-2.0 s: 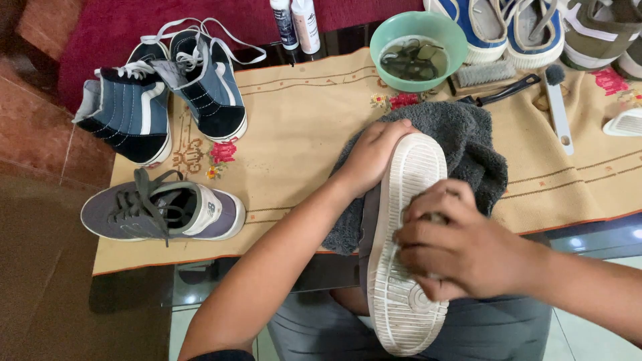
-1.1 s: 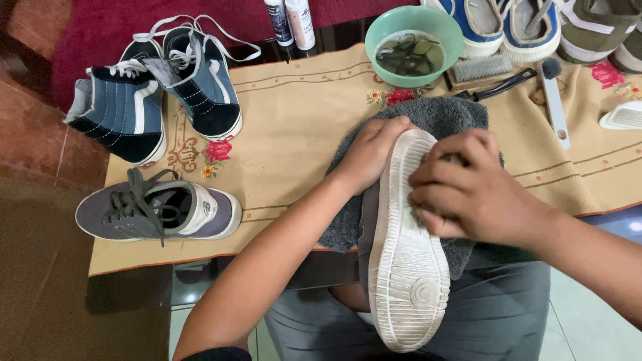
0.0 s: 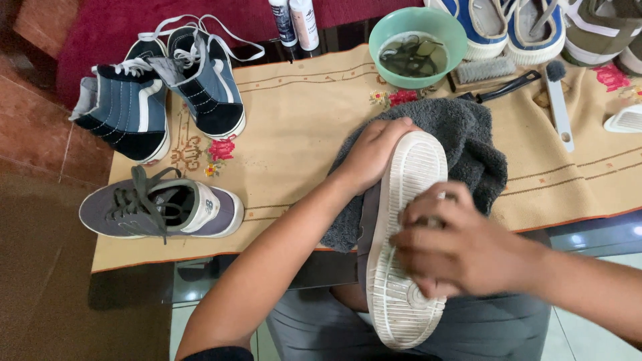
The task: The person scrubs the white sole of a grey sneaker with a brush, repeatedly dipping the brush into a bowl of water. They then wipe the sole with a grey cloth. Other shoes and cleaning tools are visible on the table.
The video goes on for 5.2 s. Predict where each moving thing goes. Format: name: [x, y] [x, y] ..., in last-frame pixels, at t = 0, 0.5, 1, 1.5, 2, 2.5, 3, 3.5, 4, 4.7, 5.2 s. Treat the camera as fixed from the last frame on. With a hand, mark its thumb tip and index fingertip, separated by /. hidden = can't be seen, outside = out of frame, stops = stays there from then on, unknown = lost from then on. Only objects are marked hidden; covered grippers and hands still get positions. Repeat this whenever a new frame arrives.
grey sneaker with white sole: [401, 239] [407, 240] [408, 235] [403, 227] [375, 226] [387, 218] [388, 222] [388, 253] [370, 193] [391, 216] [388, 245]
wooden scrub brush with dark bristles: [429, 239] [461, 189] [539, 109] [548, 149] stops
dark grey fluffy cloth: [457, 157] [457, 157] [457, 157] [457, 157] [441, 192] [493, 126] [408, 178] [410, 181] [429, 235] [458, 159] [420, 181]
left hand: [409, 118]/[425, 142] [408, 116]/[425, 143] [393, 108]/[417, 124] [371, 89]/[402, 105] [349, 81]/[384, 99] [367, 87]/[393, 105] [357, 107]/[366, 106] [366, 95]/[384, 116] [364, 98]/[384, 111] [374, 99]/[399, 102] [372, 106]/[392, 114]
right hand: [409, 288]/[401, 263] [423, 208]/[422, 198] [541, 109]/[544, 80] [539, 133]/[573, 97] [454, 168]/[448, 176] [544, 94]/[538, 42] [384, 157]/[365, 114] [389, 247]/[368, 230] [439, 308]/[411, 294] [481, 124]/[472, 105] [377, 234]/[366, 222]

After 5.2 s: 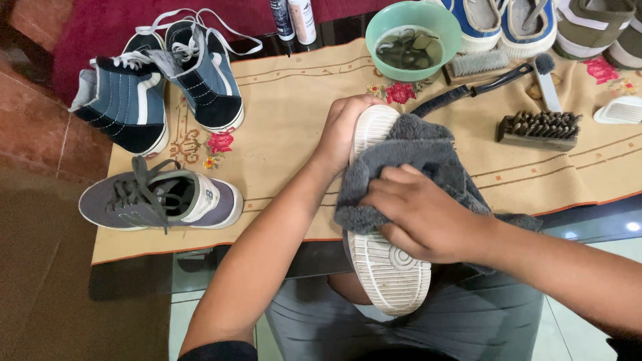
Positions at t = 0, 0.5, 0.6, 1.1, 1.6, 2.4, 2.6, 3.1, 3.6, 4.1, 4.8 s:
grey sneaker with white sole: [385, 236] [377, 208] [378, 208] [388, 208] [385, 212] [377, 189] [366, 182] [277, 191] [293, 186] [345, 132] [377, 205]
dark grey fluffy cloth: [416, 170] [450, 210] [448, 214] [480, 142] [422, 171] [467, 178] [464, 184] [417, 163] [421, 169] [462, 175] [462, 175]
left hand: [370, 99]/[389, 107] [370, 100]/[392, 108] [368, 97]/[392, 106] [365, 101]/[394, 106] [367, 99]/[391, 111] [318, 83]/[358, 84] [278, 75]/[329, 70] [206, 60]/[254, 47] [209, 49]/[245, 33] [217, 72]/[242, 51] [316, 57]/[387, 101]
right hand: [375, 222]/[364, 211] [413, 291]/[433, 289] [437, 278]/[442, 284] [528, 66]/[524, 51] [398, 224]/[384, 206] [480, 164]/[485, 126] [480, 182]/[487, 138] [419, 107]/[425, 116] [451, 135]/[431, 112] [424, 225]/[423, 109] [474, 173]/[422, 99]

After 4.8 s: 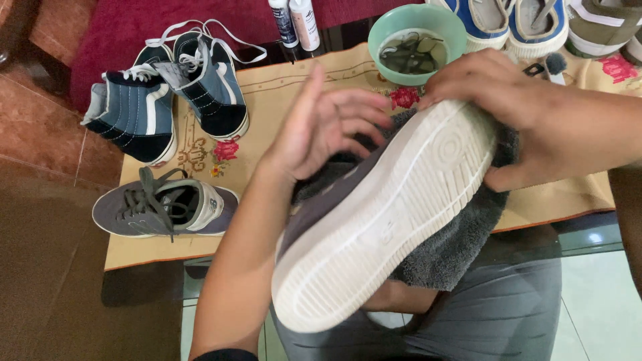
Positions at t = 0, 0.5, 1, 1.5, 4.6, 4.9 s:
grey sneaker with white sole: [381, 213] [411, 185] [410, 208] [407, 213] stops
wooden scrub brush with dark bristles: [546, 132] [546, 132] [536, 128] [492, 44] [394, 19] [395, 147]
left hand: [317, 65]/[390, 107] [373, 113]/[408, 110] [374, 104]/[432, 110] [372, 101]/[415, 109] [371, 104]/[401, 105] [371, 103]/[404, 114]
right hand: [482, 179]/[426, 104] [486, 101]/[454, 52] [542, 156]/[526, 107] [490, 81]/[487, 30] [440, 52]/[428, 15] [413, 191]/[386, 142]

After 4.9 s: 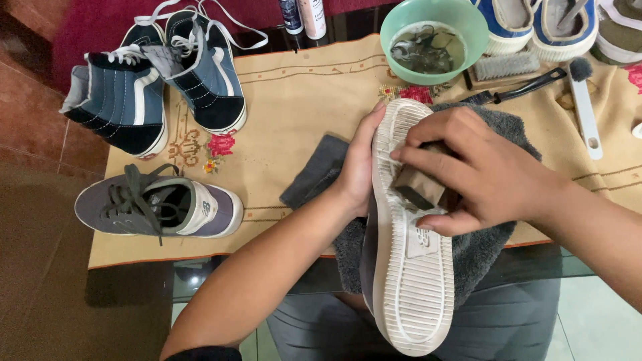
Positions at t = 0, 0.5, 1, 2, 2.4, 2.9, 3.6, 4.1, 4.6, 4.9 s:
wooden scrub brush with dark bristles: [425, 178] [430, 188] [434, 134] [418, 154] [424, 129] [416, 173] [433, 118] [425, 135] [410, 186] [418, 149]
left hand: [383, 105]/[418, 120] [387, 107]/[411, 130] [390, 108]/[416, 123] [399, 115]/[412, 113] [402, 115]/[428, 114] [403, 124]/[409, 109] [403, 111]/[426, 123] [406, 115]/[424, 127] [406, 129]/[424, 120] [404, 116]/[425, 120]
right hand: [427, 210]/[400, 154] [423, 215]/[405, 189] [418, 173]/[407, 144] [412, 190]/[388, 167] [413, 169]/[395, 143] [405, 207]/[387, 187] [417, 151]/[407, 122] [415, 166]/[404, 143] [404, 202]/[387, 182] [404, 181]/[394, 154]

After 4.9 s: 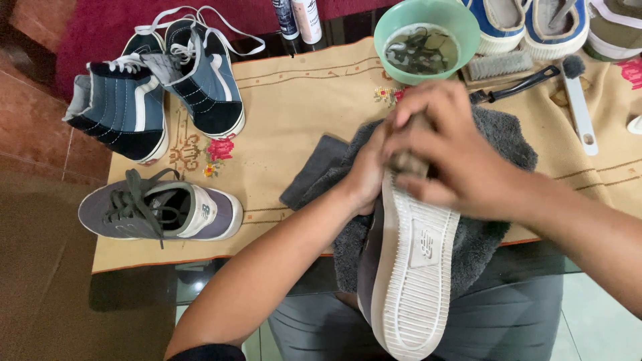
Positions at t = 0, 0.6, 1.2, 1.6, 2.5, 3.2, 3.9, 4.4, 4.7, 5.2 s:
wooden scrub brush with dark bristles: [411, 148] [423, 117] [406, 170] [405, 175] [412, 174] [426, 136] [424, 123] [429, 109] [410, 171] [415, 127]
left hand: [399, 117]/[419, 120] [401, 115]/[424, 127] [405, 133]/[417, 128] [403, 128]/[410, 113] [403, 127]/[422, 129] [397, 117]/[414, 128] [401, 117]/[421, 122] [402, 115]/[420, 129] [400, 126]/[420, 126] [404, 125]/[425, 126]
right hand: [398, 180]/[388, 155] [409, 150]/[399, 126] [399, 202]/[382, 184] [400, 205]/[384, 185] [409, 194]/[391, 177] [411, 167]/[403, 143] [412, 154]/[402, 132] [413, 137]/[404, 112] [403, 198]/[386, 177] [404, 158]/[390, 136]

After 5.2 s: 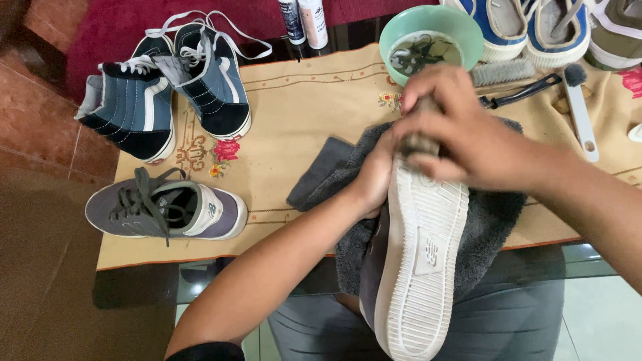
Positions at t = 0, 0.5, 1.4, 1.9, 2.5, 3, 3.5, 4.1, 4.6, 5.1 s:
wooden scrub brush with dark bristles: [421, 130] [422, 112] [432, 113] [433, 116] [416, 186] [415, 182] [426, 155] [433, 135] [426, 205] [434, 212]
left hand: [410, 130]/[430, 130] [407, 123]/[427, 129] [408, 121]/[427, 130] [401, 119]/[426, 123] [401, 118]/[409, 139] [401, 125]/[410, 139] [405, 119]/[427, 130] [407, 117]/[433, 132] [404, 117]/[419, 139] [402, 119]/[414, 142]
right hand: [410, 161]/[396, 139] [412, 143]/[397, 119] [419, 145]/[405, 121] [418, 149]/[408, 128] [408, 208]/[395, 190] [409, 205]/[391, 185] [417, 183]/[402, 160] [417, 172]/[407, 148] [414, 232]/[404, 213] [422, 240]/[406, 220]

